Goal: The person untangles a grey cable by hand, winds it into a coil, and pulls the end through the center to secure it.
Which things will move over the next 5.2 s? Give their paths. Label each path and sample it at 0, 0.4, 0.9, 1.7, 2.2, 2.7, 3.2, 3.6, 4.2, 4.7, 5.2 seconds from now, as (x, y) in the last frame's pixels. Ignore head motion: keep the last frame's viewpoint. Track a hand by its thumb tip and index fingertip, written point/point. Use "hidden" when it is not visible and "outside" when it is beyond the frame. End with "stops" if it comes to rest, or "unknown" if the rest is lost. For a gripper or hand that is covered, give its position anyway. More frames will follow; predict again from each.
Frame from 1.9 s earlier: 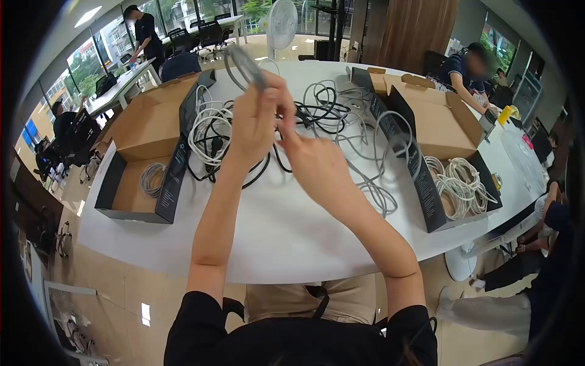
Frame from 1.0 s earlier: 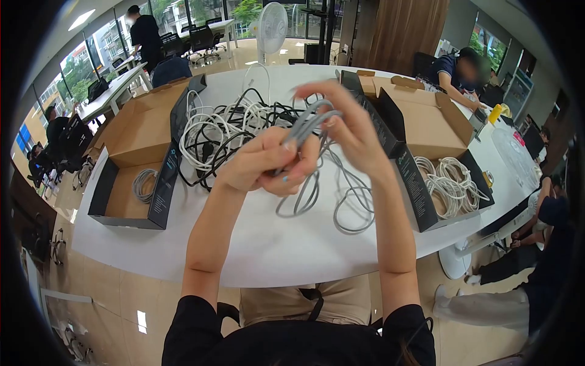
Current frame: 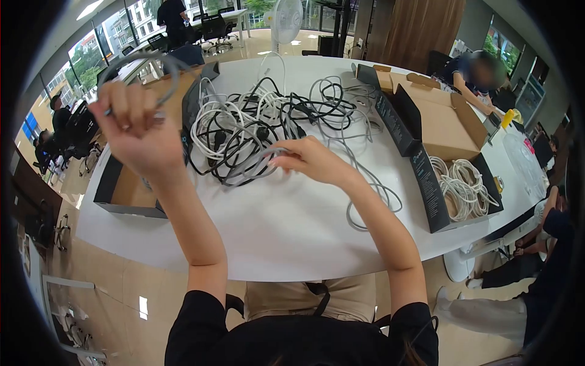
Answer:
long grey cable: (142, 73) (91, 145) (106, 102) (303, 107) (262, 73) (158, 92) (270, 88) (339, 142) (354, 145) (317, 118) (289, 90)
left hand: (90, 103)/(106, 113) (65, 175)/(73, 177) (70, 121)/(76, 132) (266, 69)/(267, 106) (235, 59)/(255, 83) (127, 74)/(146, 74) (258, 60)/(277, 76) (350, 122)/(346, 150) (333, 112)/(341, 150) (275, 97)/(291, 121) (228, 83)/(254, 107)
right hand: (276, 164)/(272, 158) (388, 93)/(373, 90) (413, 93)/(406, 90) (341, 101)/(323, 102) (291, 125)/(274, 136) (302, 237)/(294, 220) (406, 113)/(386, 109) (456, 79)/(438, 73) (467, 84)/(456, 76) (420, 74)/(404, 74) (402, 77)/(386, 78)

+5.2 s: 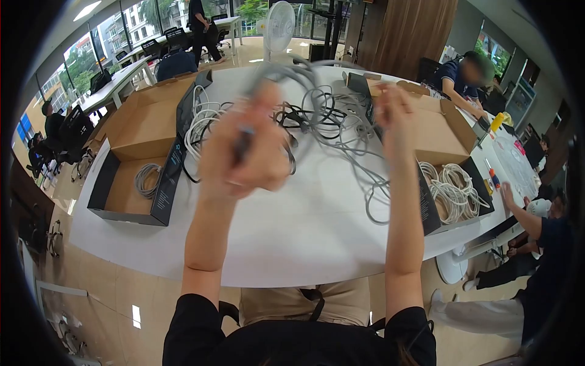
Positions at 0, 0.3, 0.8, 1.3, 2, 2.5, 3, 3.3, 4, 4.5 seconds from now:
long grey cable: (285, 101) (180, 104) (310, 158) (315, 142) (308, 132) (307, 126) (249, 105) (305, 130) (356, 153) (335, 150)
left hand: (232, 94)/(256, 118) (126, 99)/(133, 115) (292, 172)/(288, 194) (309, 154)/(298, 174) (287, 131)/(276, 172) (235, 92)/(235, 137) (176, 76)/(179, 112) (264, 94)/(272, 136) (334, 133)/(327, 176) (292, 129)/(290, 181)
right hand: (392, 87)/(377, 88) (322, 110)/(315, 111) (361, 151)/(350, 149) (376, 151)/(371, 142) (359, 121)/(356, 108) (341, 117)/(334, 109) (311, 119)/(300, 107) (347, 121)/(337, 105) (395, 94)/(394, 86) (357, 113)/(354, 86)

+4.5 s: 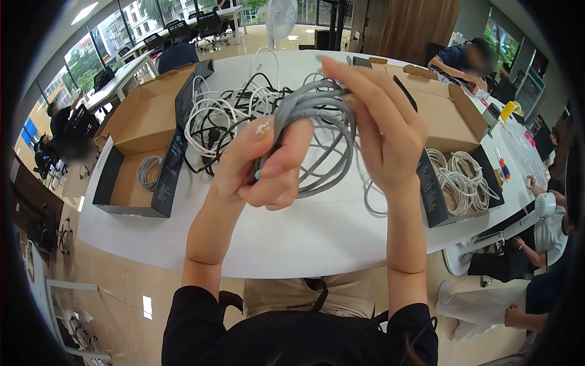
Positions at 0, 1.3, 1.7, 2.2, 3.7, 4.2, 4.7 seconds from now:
long grey cable: (315, 135) (192, 81) (268, 96) (216, 87) (268, 100) (145, 87) (74, 142)
left hand: (260, 114)/(262, 172) (127, 111)/(175, 122) (310, 102)/(304, 96) (243, 75)/(251, 81) (191, 80)/(201, 132) (78, 112)/(103, 120) (38, 193)/(58, 184)
right hand: (346, 93)/(338, 61) (280, 119)/(276, 121) (277, 165)/(279, 154) (359, 140)/(350, 140) (364, 72)/(352, 77) (254, 176)/(255, 172) (309, 119)/(315, 120)

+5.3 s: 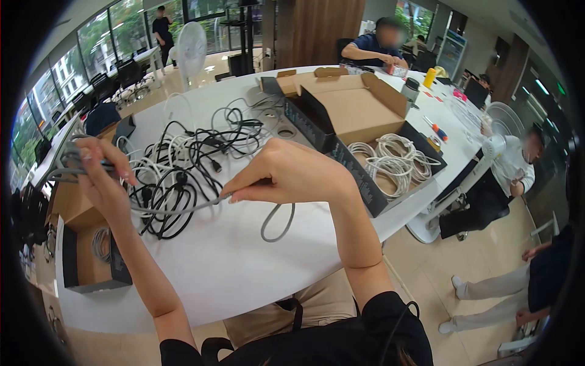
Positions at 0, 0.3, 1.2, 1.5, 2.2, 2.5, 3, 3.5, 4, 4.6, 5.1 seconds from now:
long grey cable: (80, 163) (179, 136) (338, 103) (318, 94) (358, 130) (367, 158) (290, 121) (347, 115) (361, 126) (346, 109) (227, 90)
left hand: (84, 150)/(104, 150) (201, 144)/(212, 150) (308, 98)/(322, 135) (270, 67)/(284, 96) (384, 152)/(361, 174) (363, 202)/(360, 209) (198, 172)/(222, 206) (314, 172)/(341, 183) (310, 81)/(351, 133) (319, 77)/(330, 111) (168, 75)/(187, 91)
right hand: (240, 199)/(231, 191) (289, 188)/(281, 179) (446, 213)/(422, 209) (436, 175)/(416, 167) (469, 132)/(441, 141) (436, 91)/(411, 90) (348, 187)/(311, 88) (361, 99)/(352, 89) (366, 108)/(368, 97) (353, 77)/(348, 79) (364, 94)/(298, 76)

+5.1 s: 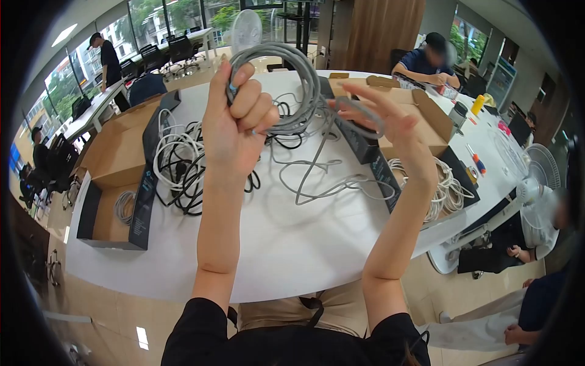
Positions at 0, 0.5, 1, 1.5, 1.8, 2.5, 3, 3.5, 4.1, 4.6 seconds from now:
long grey cable: (279, 89) (267, 98) (304, 111) (329, 120) (342, 123) (315, 118) (329, 127) (327, 133) (374, 119) (518, 239)
left hand: (220, 62)/(238, 83) (225, 73)/(235, 86) (288, 89)/(310, 106) (290, 96)/(325, 127) (327, 123)/(344, 142) (245, 98)/(279, 137) (261, 130)/(294, 169) (326, 150)/(321, 113) (357, 154)/(354, 106) (336, 160)/(342, 154)
right hand: (415, 119)/(353, 86) (351, 100)/(343, 89) (338, 99)/(337, 84) (356, 88)/(356, 77) (367, 87)/(367, 74) (371, 94)/(323, 85) (368, 90)/(355, 127) (342, 108)/(358, 136) (424, 89)/(397, 106) (548, 226)/(526, 233)

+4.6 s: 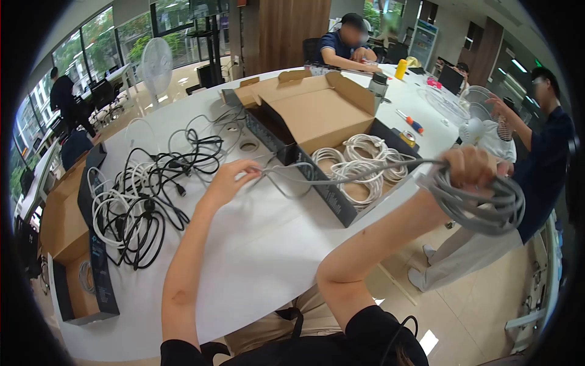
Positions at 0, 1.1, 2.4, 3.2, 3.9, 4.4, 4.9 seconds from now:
long grey cable: (475, 197) (486, 213) (483, 182) (239, 154) (140, 122) (145, 113) (170, 116)
left hand: (252, 173)/(256, 165) (175, 142)/(181, 144) (248, 332)/outside (195, 180)/(230, 142) (92, 133)/(112, 134) (102, 135)/(127, 127) (131, 138)/(154, 141)
right hand: (510, 173)/(484, 189) (498, 217)/(490, 211) (508, 201)/(504, 171) (257, 109)/(259, 118) (201, 187)/(184, 148) (205, 107)/(192, 121) (254, 89)/(214, 104)

